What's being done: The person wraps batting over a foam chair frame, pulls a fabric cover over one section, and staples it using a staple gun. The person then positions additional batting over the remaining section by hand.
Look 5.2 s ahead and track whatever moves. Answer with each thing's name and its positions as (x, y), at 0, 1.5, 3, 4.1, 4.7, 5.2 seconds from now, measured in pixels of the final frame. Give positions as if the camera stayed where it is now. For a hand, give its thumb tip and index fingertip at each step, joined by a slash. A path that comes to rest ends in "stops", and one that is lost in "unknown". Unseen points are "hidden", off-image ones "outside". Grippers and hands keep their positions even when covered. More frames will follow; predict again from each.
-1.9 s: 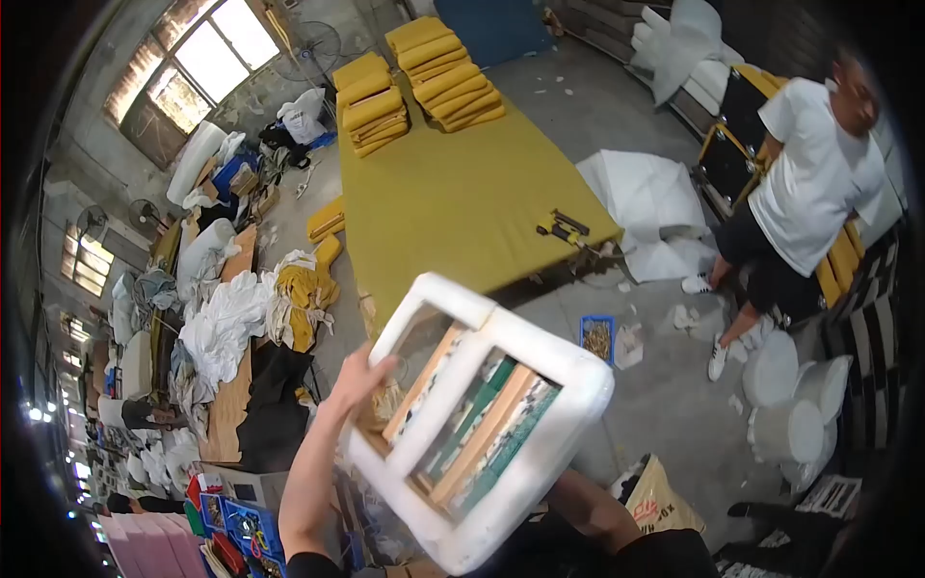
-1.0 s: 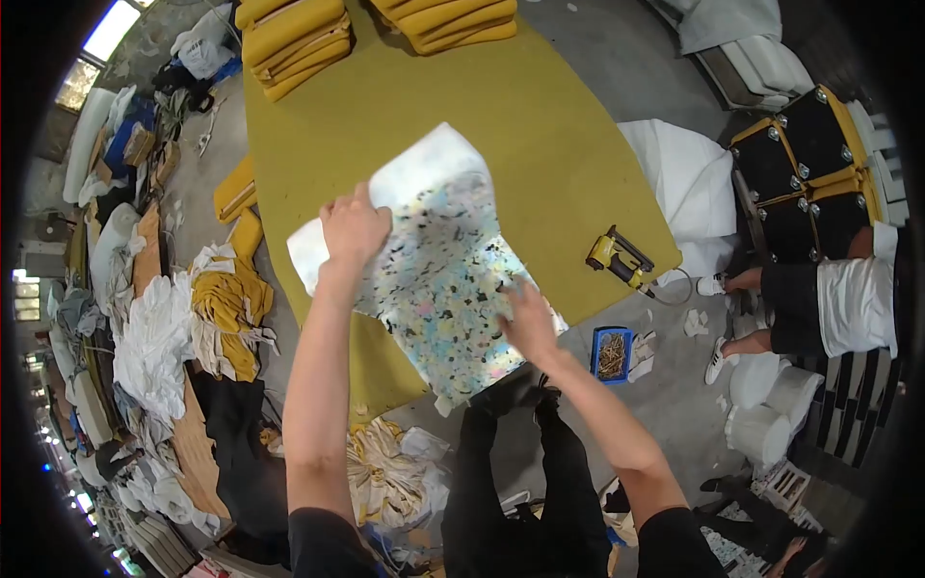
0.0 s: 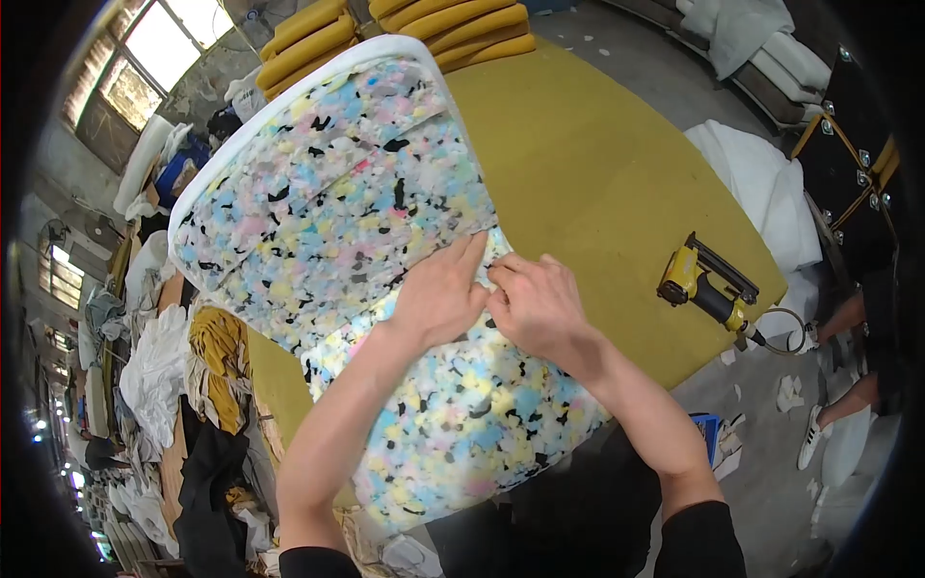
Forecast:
foam-padded chair frame: (390, 289) (370, 327) (312, 216) stops
long white batting sheet: (759, 202) (759, 202) (759, 202) (825, 177) (862, 197) (871, 165)
left hand: (473, 280)/(474, 233) (329, 363)/(334, 344) (611, 443)/(624, 340) (816, 196)/(806, 169) unknown
right hand: (501, 288)/(502, 283) (509, 284)/(499, 270) (778, 376)/(783, 335) (848, 113)/(845, 118) unknown

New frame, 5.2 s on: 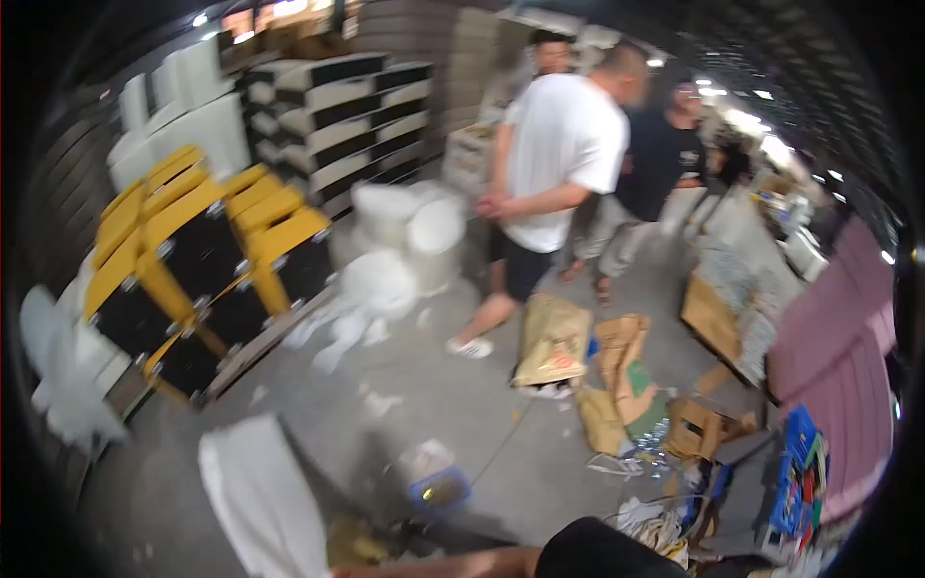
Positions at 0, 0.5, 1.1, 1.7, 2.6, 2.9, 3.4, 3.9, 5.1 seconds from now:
long white batting sheet: (269, 524) outside outside outside outside outside outside outside outside

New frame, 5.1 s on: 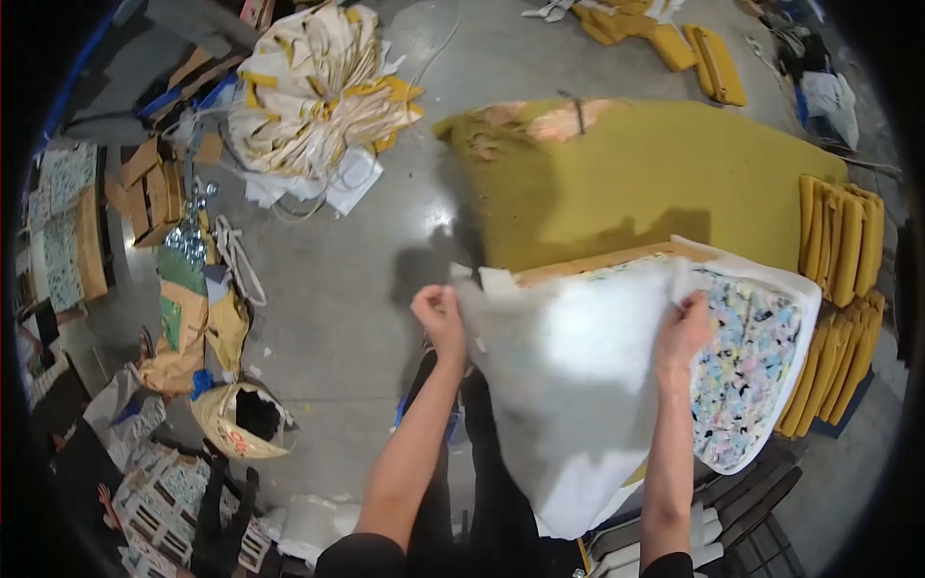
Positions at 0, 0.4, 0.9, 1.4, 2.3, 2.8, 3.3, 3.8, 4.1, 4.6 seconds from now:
long white batting sheet: (578, 376) (586, 378) (589, 378) (588, 387) (554, 387) (517, 382) (525, 362) (541, 382) (550, 401) (548, 402)
left hand: (448, 294)/(439, 292) (487, 338)/(468, 317) (456, 274)/(449, 253) (461, 322)/(464, 318) (646, 337)/(661, 328) (630, 321)/(651, 315) (659, 305)/(666, 292) (629, 392)/(647, 393) (624, 407)/(640, 412) (624, 411)/(647, 400)
right hand: (683, 305)/(683, 300) (684, 306)/(684, 296) (683, 304)/(682, 292) (710, 326)/(716, 312) (682, 315)/(698, 303) (621, 349)/(638, 331) (630, 350)/(643, 342) (644, 427)/(657, 424) (644, 442)/(658, 443) (635, 413)/(641, 416)

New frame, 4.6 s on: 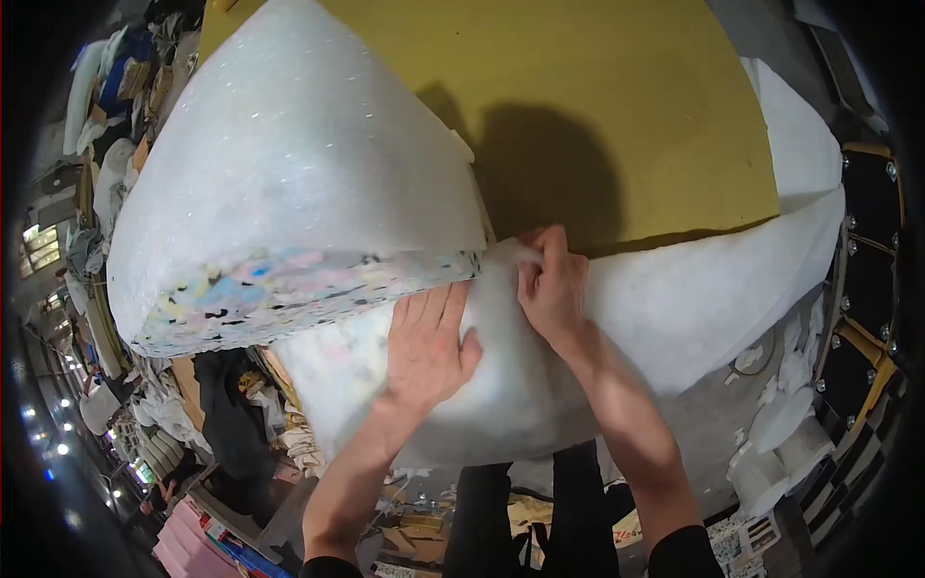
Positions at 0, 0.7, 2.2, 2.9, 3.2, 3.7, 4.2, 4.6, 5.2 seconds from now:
long white batting sheet: (535, 354) (557, 355) (790, 249) stops
white batting piece: hidden hidden (441, 334) (430, 303) (418, 368) (410, 422) (412, 391) (419, 375) (476, 345)
left hand: (468, 338)/(460, 276) (500, 264)/(471, 240) (406, 440)/(415, 424) (423, 379)/(414, 369) (427, 442)/(417, 435) (417, 495)/(418, 484) (348, 370)/(330, 335) (319, 344)/(318, 321) (382, 466)/(387, 461)
right hand: (526, 250)/(528, 240) (509, 246)/(513, 245) (519, 443)/(531, 417) (552, 427)/(564, 411) (479, 464)/(468, 443) (419, 432)/(409, 412) (418, 372)/(391, 332) (429, 335)/(429, 285) (463, 333)/(465, 291)

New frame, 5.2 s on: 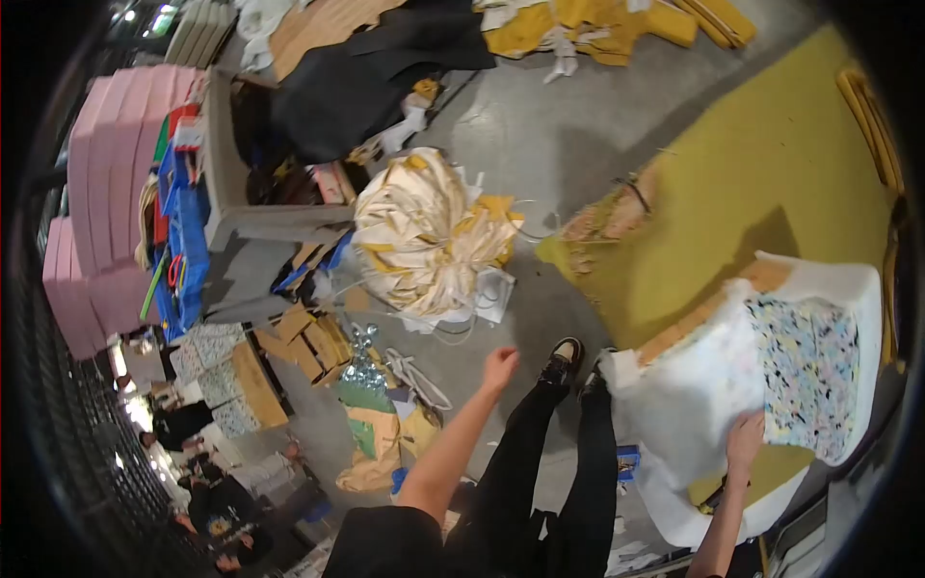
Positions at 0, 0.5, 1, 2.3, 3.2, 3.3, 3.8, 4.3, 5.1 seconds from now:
white batting piece: (691, 397) (669, 418) stops
left hand: (517, 351)/(516, 347) (410, 269)/(409, 277) (368, 249)/(372, 251) unknown
right hand: (742, 418)/(759, 410) (536, 421)/(541, 400) (495, 410)/(502, 395) unknown

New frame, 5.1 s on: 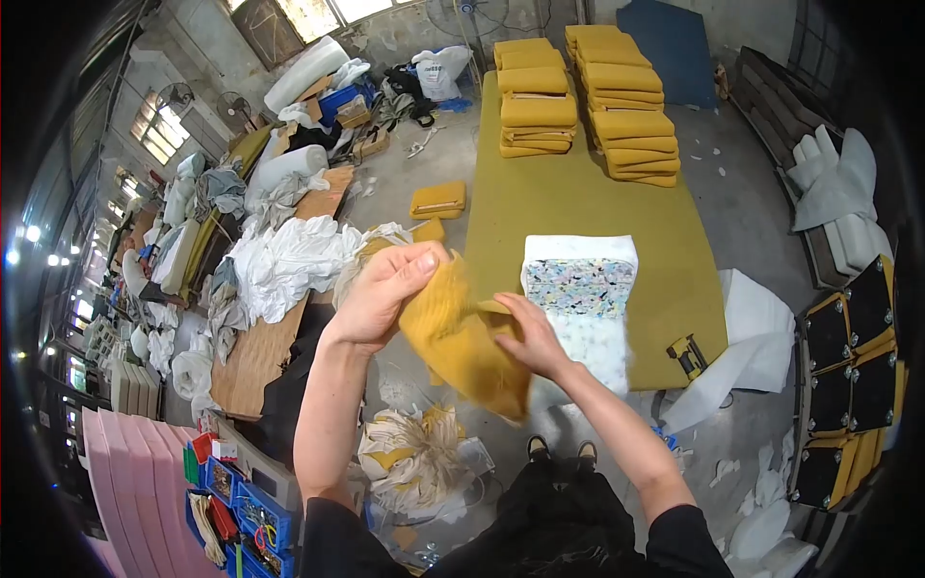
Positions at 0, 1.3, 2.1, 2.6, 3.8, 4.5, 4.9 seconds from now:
yellow fabric cover with cream lining: (462, 340) (564, 345) (552, 358) (561, 350) (584, 346) (583, 349) (576, 352)
left hand: (426, 245)/(448, 269) (510, 407)/(517, 410) (512, 382)/(517, 390) (498, 377)/(492, 372) (601, 334)/(610, 316) (614, 316)/(609, 307) (614, 317)/(605, 315)
right hand: (501, 337)/(499, 296) (564, 290)/(558, 281) (611, 314)/(609, 317) (595, 341)/(597, 333) (622, 323)/(624, 325) (622, 305)/(621, 311) (619, 311)/(618, 313)

